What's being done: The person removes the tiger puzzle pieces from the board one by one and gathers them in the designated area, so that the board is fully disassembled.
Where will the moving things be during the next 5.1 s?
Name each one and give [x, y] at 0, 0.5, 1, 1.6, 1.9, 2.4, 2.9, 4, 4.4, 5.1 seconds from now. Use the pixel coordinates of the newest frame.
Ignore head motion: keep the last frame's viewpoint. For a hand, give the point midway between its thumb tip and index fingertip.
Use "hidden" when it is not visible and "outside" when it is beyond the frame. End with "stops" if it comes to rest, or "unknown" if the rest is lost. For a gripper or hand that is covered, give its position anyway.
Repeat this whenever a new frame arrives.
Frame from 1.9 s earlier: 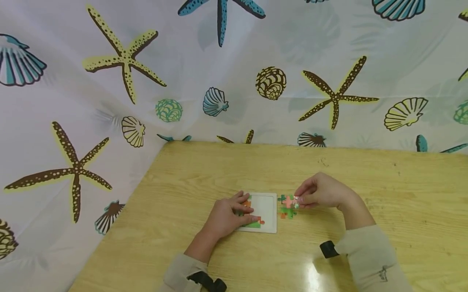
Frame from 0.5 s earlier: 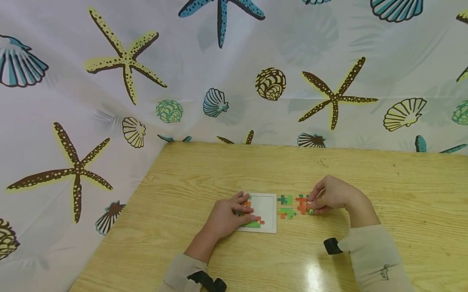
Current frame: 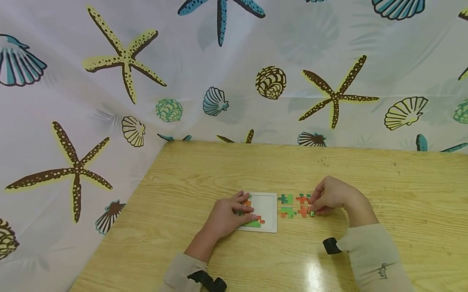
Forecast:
right hand: [291, 202] [292, 203] [293, 205] [293, 202] [290, 201] [286, 201] [282, 200] [275, 199] [269, 198] [265, 200]

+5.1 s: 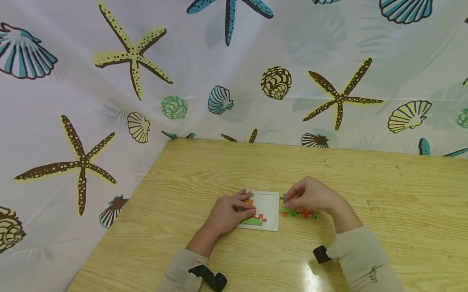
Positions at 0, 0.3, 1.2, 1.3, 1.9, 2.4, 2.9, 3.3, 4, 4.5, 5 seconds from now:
right hand: [267, 199] [264, 200] [256, 207] [255, 208] [251, 207] stops

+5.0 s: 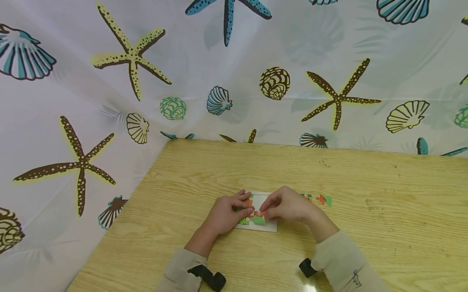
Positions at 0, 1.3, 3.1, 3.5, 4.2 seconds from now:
green puzzle piece with red-orange edge: [258, 218] [269, 213] [292, 209] [296, 208] [305, 207]
right hand: [247, 207] [258, 200] [278, 197] [282, 197] [289, 197]

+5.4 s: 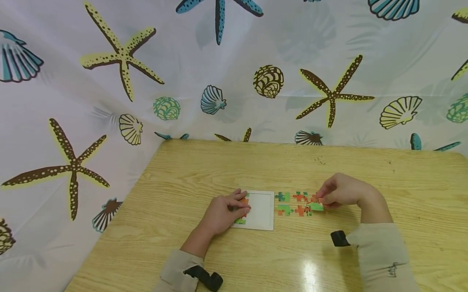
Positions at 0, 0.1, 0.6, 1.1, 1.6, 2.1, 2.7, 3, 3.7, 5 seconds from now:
green puzzle piece with red-orange edge: [317, 205] [318, 206] [325, 210] stops
right hand: [299, 196] [300, 196] [306, 199] [309, 200] [309, 199] [299, 192] [285, 192] [272, 194] [256, 195] [238, 194]

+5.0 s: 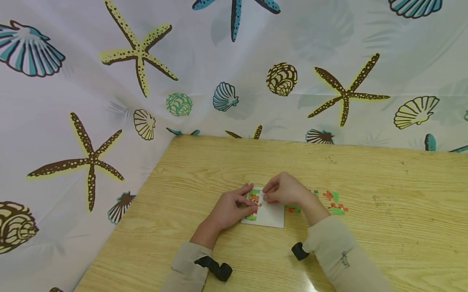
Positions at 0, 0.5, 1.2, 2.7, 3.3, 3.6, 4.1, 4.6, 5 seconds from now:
green and orange corner puzzle piece: [254, 195] [254, 195] [254, 195] [257, 193] [264, 195] [266, 194] [266, 198] [270, 202] [276, 206]
right hand: [249, 191] [245, 189] [243, 187] [245, 185] [250, 186] [252, 185] [254, 190] [258, 193] [264, 196]

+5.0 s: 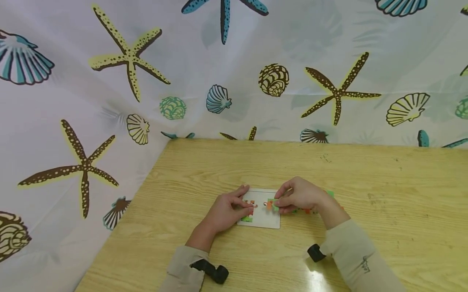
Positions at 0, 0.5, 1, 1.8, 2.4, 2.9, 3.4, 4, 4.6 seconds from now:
green and orange corner puzzle piece: [271, 206] [278, 206] [284, 211] [290, 219] [289, 223] stops
right hand: [259, 197] [265, 198] [270, 201] [275, 208] [275, 213] stops

